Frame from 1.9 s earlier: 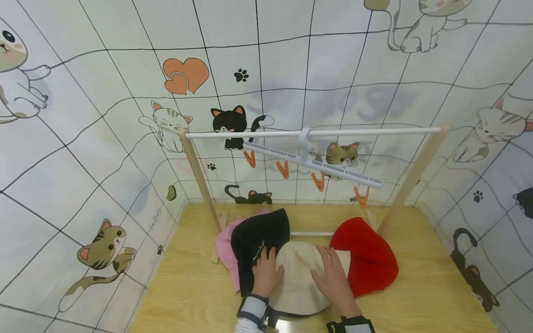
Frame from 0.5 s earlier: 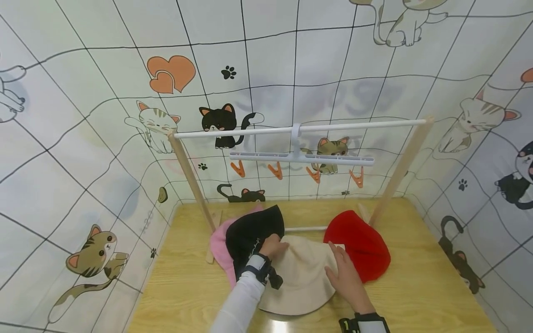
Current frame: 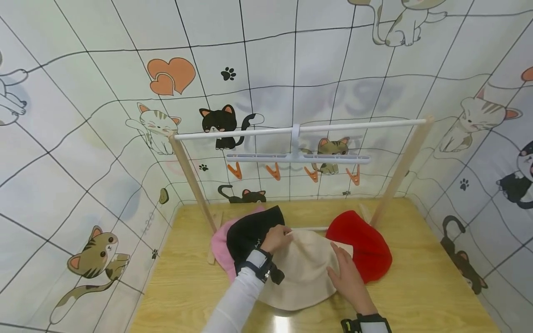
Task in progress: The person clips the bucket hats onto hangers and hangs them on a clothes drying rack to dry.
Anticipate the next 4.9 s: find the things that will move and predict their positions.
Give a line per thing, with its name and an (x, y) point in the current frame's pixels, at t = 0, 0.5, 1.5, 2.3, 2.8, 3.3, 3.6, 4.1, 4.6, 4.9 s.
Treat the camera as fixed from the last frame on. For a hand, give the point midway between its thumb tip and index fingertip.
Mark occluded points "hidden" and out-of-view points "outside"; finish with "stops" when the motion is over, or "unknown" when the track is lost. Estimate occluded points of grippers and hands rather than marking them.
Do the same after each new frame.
beige bucket hat: (305, 268) (310, 259) (318, 250) (324, 250) (327, 250) (324, 253) (322, 254) (323, 252) (325, 249) (327, 247)
left hand: (295, 238) (305, 232) (315, 226) (320, 225) (319, 226) (317, 230) (315, 231) (315, 230) (317, 225) (320, 223)
right hand: (333, 257) (337, 254) (353, 225) (356, 194) (357, 164) (351, 155) (343, 155) (340, 152) (341, 160) (343, 168)

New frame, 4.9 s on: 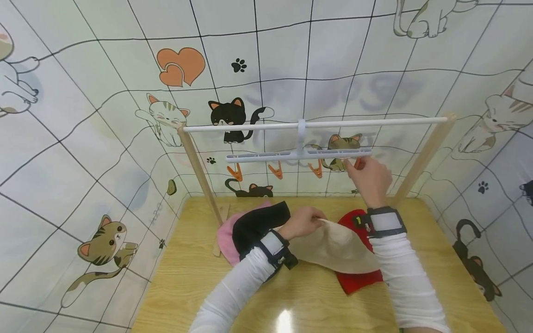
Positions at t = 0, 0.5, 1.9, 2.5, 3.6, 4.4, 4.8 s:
beige bucket hat: (336, 247) (336, 244) (337, 229) (337, 225) (334, 217) (334, 220) (335, 222)
pale blue hanger with orange clips: (300, 154) (298, 157) (294, 156) (291, 158) (290, 155) (289, 147) (289, 147)
left hand: (329, 222) (334, 216) (342, 197) (345, 193) (345, 187) (334, 187) (319, 194)
right hand: (355, 166) (353, 174) (353, 183) (352, 178) (347, 181) (358, 196) (368, 211)

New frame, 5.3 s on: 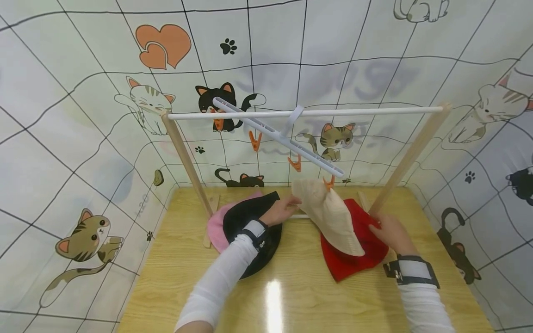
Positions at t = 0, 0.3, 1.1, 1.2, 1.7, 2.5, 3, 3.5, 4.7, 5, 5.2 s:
red bucket hat: (361, 244) (363, 243) (363, 242) (362, 242) (363, 243) (372, 253) (375, 257) (373, 261) (341, 255) (340, 256) (336, 258)
left hand: (303, 205) (301, 221) (297, 236) (297, 237) (296, 242) (301, 248) (309, 252) (325, 256) (338, 256) (340, 258) (337, 254)
right hand: (373, 224) (378, 231) (383, 230) (384, 229) (381, 227) (391, 234) (395, 240) (396, 242) (356, 236) stops

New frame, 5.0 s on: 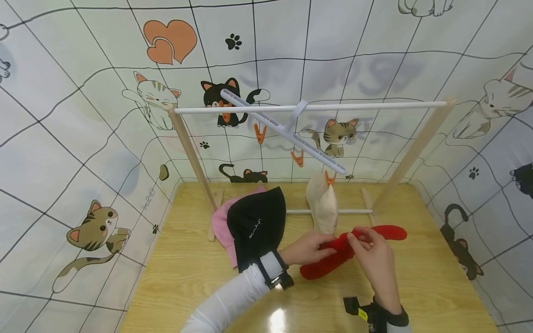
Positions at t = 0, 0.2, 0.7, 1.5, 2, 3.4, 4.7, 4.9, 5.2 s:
red bucket hat: (342, 250) (338, 251) (326, 252) (302, 242) (286, 240) (251, 227) (264, 203) (269, 202) (278, 202)
left hand: (342, 252) (339, 248) (325, 246) (307, 232) (288, 232) (243, 214) (263, 192) (268, 189) (275, 189)
right hand: (356, 232) (357, 233) (354, 235) (319, 192) (309, 179) (302, 153) (300, 155) stops

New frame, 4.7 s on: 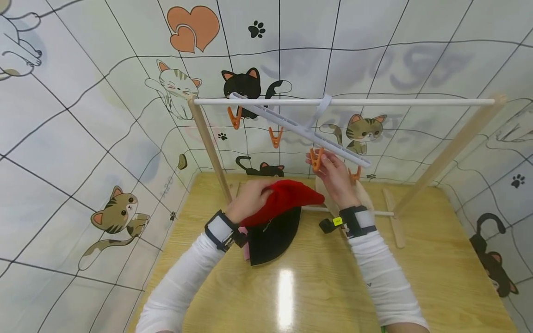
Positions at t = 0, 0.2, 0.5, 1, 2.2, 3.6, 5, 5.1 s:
red bucket hat: (281, 200) (286, 199) (296, 200) (302, 199) (312, 195) (317, 190) (324, 193) (324, 193)
pale blue hanger with orange clips: (306, 132) (306, 132) (306, 131) (309, 128) (306, 134) (311, 133) (339, 136) (341, 136)
left hand: (280, 188) (285, 185) (293, 186) (302, 184) (314, 172) (312, 177) (294, 216) (289, 217)
right hand: (322, 152) (320, 152) (318, 152) (319, 149) (321, 149) (342, 150) (374, 146) (374, 146)

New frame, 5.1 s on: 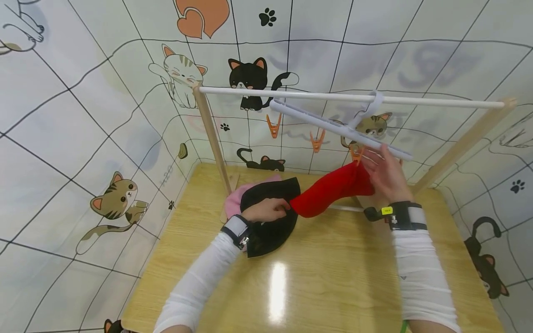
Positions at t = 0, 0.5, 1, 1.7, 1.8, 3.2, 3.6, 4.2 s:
black bucket hat: (269, 225) (269, 225) (269, 217) (271, 216) (272, 216) (270, 210) (274, 199) (283, 193)
left hand: (290, 212) (262, 217) (252, 210) (248, 205) (248, 207) (255, 187) (263, 177) (275, 169)
right hand: (380, 145) (383, 150) (372, 169) (345, 178) (344, 179) (336, 171) (336, 152) (333, 139)

